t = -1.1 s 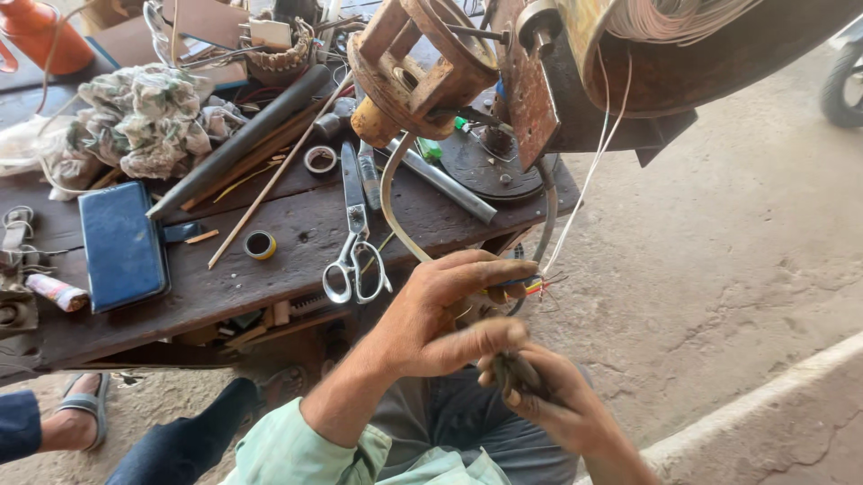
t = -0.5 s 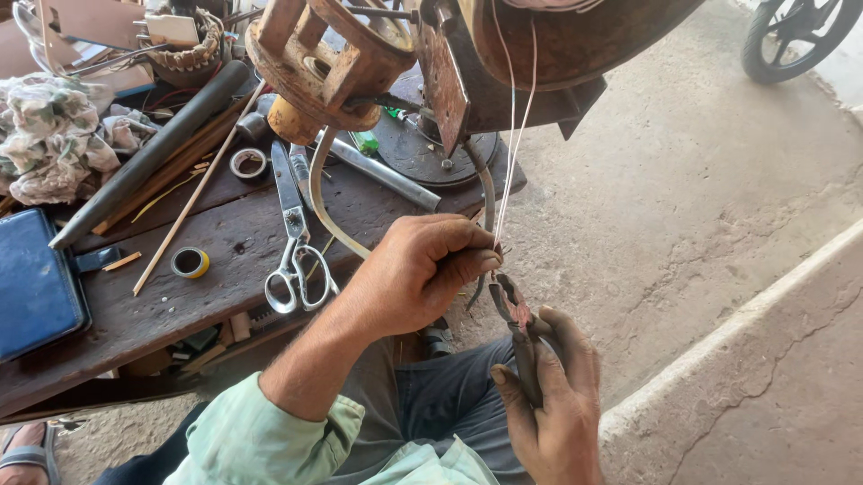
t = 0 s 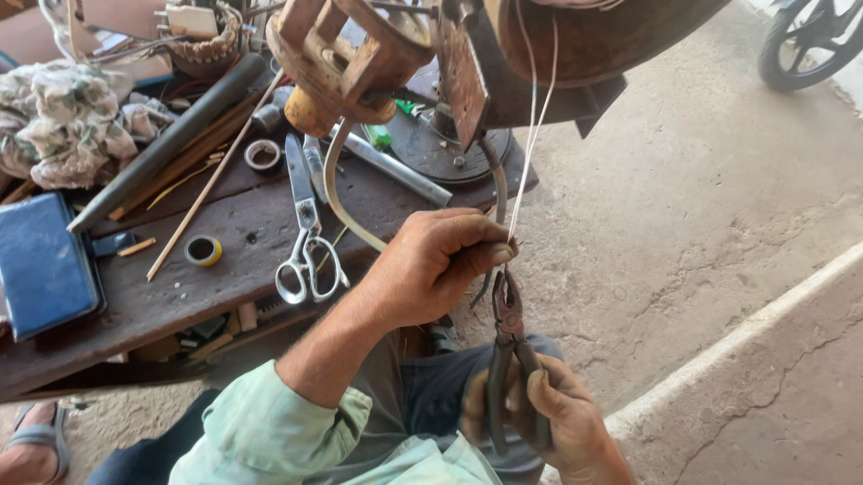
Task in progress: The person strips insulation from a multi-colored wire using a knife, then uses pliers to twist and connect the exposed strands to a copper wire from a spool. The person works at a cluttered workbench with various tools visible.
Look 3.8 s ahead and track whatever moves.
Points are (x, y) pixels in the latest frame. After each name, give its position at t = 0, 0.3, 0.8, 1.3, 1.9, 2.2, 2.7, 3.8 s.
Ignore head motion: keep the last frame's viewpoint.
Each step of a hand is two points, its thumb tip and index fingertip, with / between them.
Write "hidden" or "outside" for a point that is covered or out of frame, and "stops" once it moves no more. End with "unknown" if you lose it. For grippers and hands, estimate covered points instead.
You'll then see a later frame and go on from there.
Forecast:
dark-handled pliers: (511, 348) (438, 389) (396, 422) (433, 367) (426, 358) (441, 346) (348, 202) (209, 183)
pair of thin white winding wires: (531, 135) (514, 129) stops
left hand: (505, 254)/(505, 244) (460, 253)/(481, 224) (331, 337)/(332, 300) (380, 443)/(377, 422) (373, 428)/(375, 400) (369, 423)/(374, 396) (363, 430)/(371, 400) (354, 416)/(361, 388)
right hand: (540, 378)/(503, 388) (445, 428)/(424, 419) (406, 468)/(405, 458) (420, 397)/(416, 397) (411, 389)/(413, 385) (426, 382)/(427, 372) (326, 255)/(351, 222) unknown

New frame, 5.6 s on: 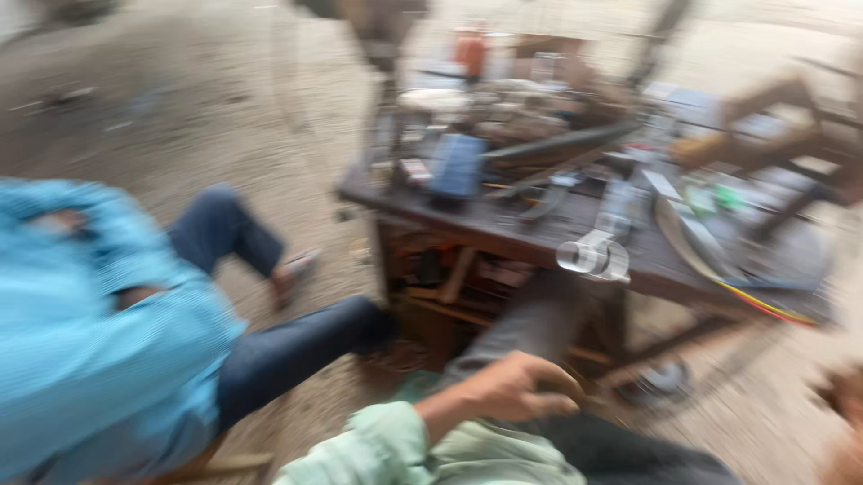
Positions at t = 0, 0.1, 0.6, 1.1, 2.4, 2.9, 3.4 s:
grey cable with red, yellow and blue wires: (701, 269) (701, 269) (693, 247) (698, 231) (684, 246) stops
left hand: (572, 411)/(580, 396) (601, 399)/(610, 384) (795, 315)/(825, 269) (802, 323)/(853, 283) (840, 278)/(823, 293) (838, 274)/(824, 289) (822, 266)/(816, 286)
right hand: (840, 374)/(841, 368) outside outside (763, 313)/(803, 304) (758, 305)/(771, 301) (755, 303)/(765, 301) (779, 340)/(816, 331)

